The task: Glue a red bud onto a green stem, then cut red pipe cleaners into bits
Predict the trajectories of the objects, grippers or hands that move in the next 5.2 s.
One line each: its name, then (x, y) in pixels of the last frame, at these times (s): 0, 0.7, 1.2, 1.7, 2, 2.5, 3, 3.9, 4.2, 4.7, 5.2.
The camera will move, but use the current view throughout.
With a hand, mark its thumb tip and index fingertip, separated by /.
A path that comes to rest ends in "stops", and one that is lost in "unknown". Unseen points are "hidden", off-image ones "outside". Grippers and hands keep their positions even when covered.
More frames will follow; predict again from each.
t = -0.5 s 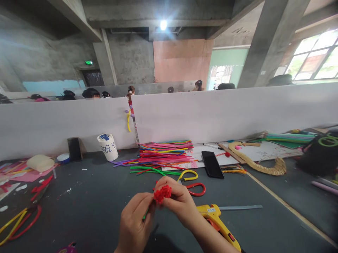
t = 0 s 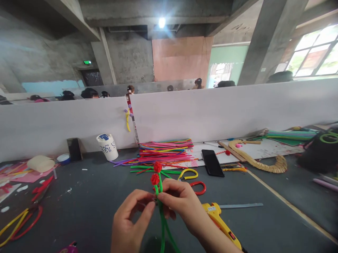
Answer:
green stem with red bud: (161, 209) (156, 204) (155, 203) (157, 211) (158, 208) (157, 208) (156, 207) (150, 189) (142, 189) (142, 171) (131, 169)
green stem with red bud: (163, 207) (160, 211) (162, 201) (166, 199) (167, 196) (166, 202) (164, 200) (152, 194) (143, 192) (143, 168) (128, 171)
left hand: (154, 203)/(155, 201) (154, 191)/(155, 188) (156, 204)/(156, 205) (159, 210)/(159, 212) (156, 207)/(158, 209) (152, 205)/(157, 202) (155, 204)/(157, 203) (152, 193)/(156, 198) (144, 189)/(147, 198) (141, 188)/(147, 194) (148, 197)/(151, 194)
right hand: (156, 196)/(161, 200) (155, 197)/(157, 202) (156, 203)/(154, 208) (159, 210)/(159, 214) (159, 206)/(159, 212) (157, 200)/(151, 199) (157, 199)/(151, 199) (149, 177)/(152, 182) (139, 183)/(141, 190) (139, 161)/(142, 167) (133, 166)/(133, 163)

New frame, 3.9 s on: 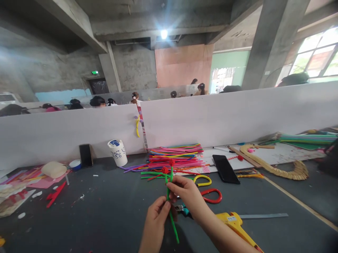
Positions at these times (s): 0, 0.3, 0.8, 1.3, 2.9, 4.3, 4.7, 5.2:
green stem with red bud: (168, 197) (157, 196) (155, 178) (141, 175) (144, 190) stops
green stem with red bud: (171, 202) (158, 199) (155, 175) (138, 177) (140, 192) stops
red pipe cleaner: hidden hidden hidden hidden hidden (155, 159) (164, 184) (152, 204)
green pipe cleaner: hidden hidden hidden hidden hidden (177, 137) (177, 137) (179, 158)
left hand: (171, 201)/(175, 206) (161, 197)/(164, 206) (157, 195)/(164, 201) (166, 205)/(168, 202) unknown
right hand: (167, 184)/(169, 189) (155, 190)/(158, 197) (153, 167)/(156, 173) (146, 172)/(145, 169) (137, 207)/(128, 195) (180, 149)/(181, 149) (165, 183)/(164, 185) (186, 172)/(186, 167)

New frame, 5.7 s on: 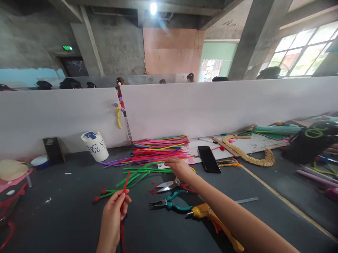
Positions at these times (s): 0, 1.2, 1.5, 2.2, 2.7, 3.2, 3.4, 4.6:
red pipe cleaner: (123, 207) (129, 217) (131, 220) (125, 220) (123, 226) (131, 237) (131, 245) (132, 246)
yellow hot glue gun: (209, 216) (218, 215) (239, 207) stops
scissors with red and yellow handles: (174, 184) (174, 184) (174, 184) (174, 184) (185, 183) (178, 194) (178, 198) (170, 222)
left hand: (127, 193)/(129, 191) (137, 197)/(137, 195) (141, 199)/(141, 198) (135, 197)/(136, 198) (134, 195)/(137, 195) (153, 198)/(153, 203) (155, 203)/(155, 208) (145, 200)/(147, 206)
right hand: (167, 170)/(164, 164) (234, 225)/(219, 211) (212, 197)/(205, 196) (182, 202)/(180, 202) (190, 189)/(192, 186) (176, 204)/(181, 202) (184, 212)/(182, 207) (164, 236)/(172, 235)

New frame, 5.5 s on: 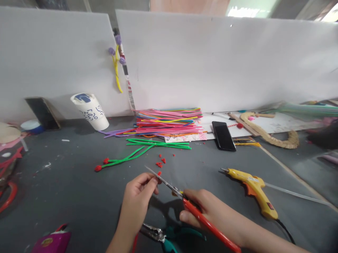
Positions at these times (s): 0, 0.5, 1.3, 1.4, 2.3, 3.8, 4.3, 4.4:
red pipe cleaner: (139, 223) (141, 220) (144, 235) (142, 241) (137, 239) (128, 252) (125, 246) (125, 234)
scissors with red and yellow handles: (186, 202) (184, 198) (186, 209) (186, 214) (178, 214) (164, 181) (160, 178) (167, 184)
left hand: (157, 177)/(159, 185) (158, 176)/(159, 185) (158, 190)/(159, 199) (158, 194)/(159, 202) (152, 192)/(152, 206) (158, 194)/(159, 216) (152, 189)/(149, 195) (142, 186)/(141, 192)
right hand: (179, 216)/(195, 215) (178, 212)/(193, 218) (179, 217)/(197, 231) (180, 224)/(198, 239) (169, 224)/(189, 236) (160, 194)/(162, 196) (154, 186)/(163, 189) (156, 197)/(171, 197)

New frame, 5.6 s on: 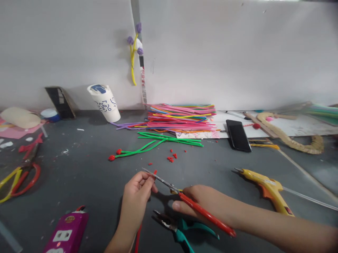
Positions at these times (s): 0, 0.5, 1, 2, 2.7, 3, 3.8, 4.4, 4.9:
red pipe cleaner: (140, 223) (140, 221) (138, 221) (142, 228) (141, 221) (141, 220) (141, 216) (141, 216) (140, 222)
scissors with red and yellow handles: (183, 196) (182, 192) (176, 190) (169, 171) (183, 183) (182, 195) (177, 191) (174, 189) (176, 180)
left hand: (154, 176)/(154, 182) (156, 176)/(154, 181) (152, 174)/(151, 182) (163, 184)/(161, 191) (152, 175)/(152, 182) (151, 175)/(152, 181) (151, 175)/(151, 182) (152, 176)/(150, 183) (158, 181)/(158, 185)
right hand: (175, 205)/(190, 213) (171, 201)/(189, 208) (163, 196)/(185, 205) (167, 185)/(168, 185) (172, 192)/(189, 196) (171, 203)/(188, 212) (167, 200)/(185, 209) (161, 190)/(182, 208) (166, 186)/(181, 200)

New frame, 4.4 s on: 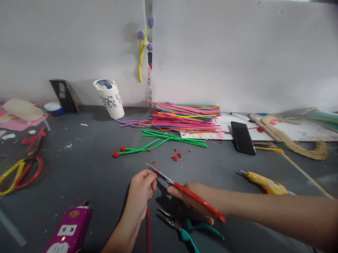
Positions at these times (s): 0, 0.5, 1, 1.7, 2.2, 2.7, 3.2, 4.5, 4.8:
red pipe cleaner: (147, 214) (146, 220) (150, 225) (149, 218) (148, 217) (148, 215) (147, 214) (151, 223) (148, 218)
scissors with red and yellow handles: (180, 188) (183, 180) (178, 168) (189, 183) (187, 196) (185, 193) (182, 190) (176, 169) (188, 174)
left hand: (157, 175)/(156, 181) (164, 179)/(164, 184) (170, 184)/(168, 194) (159, 174)/(158, 179) (159, 173)/(159, 177) (160, 174)/(160, 178) (158, 173)/(156, 182) (172, 182)/(169, 190) (162, 174)/(162, 180)
right hand: (168, 189)/(189, 208) (172, 185)/(187, 199) (171, 182)/(174, 182) (180, 192)/(192, 192) (178, 205)/(191, 210) (176, 201)/(191, 209) (177, 200)/(192, 207) (174, 180)/(174, 181) (178, 185)/(190, 187)

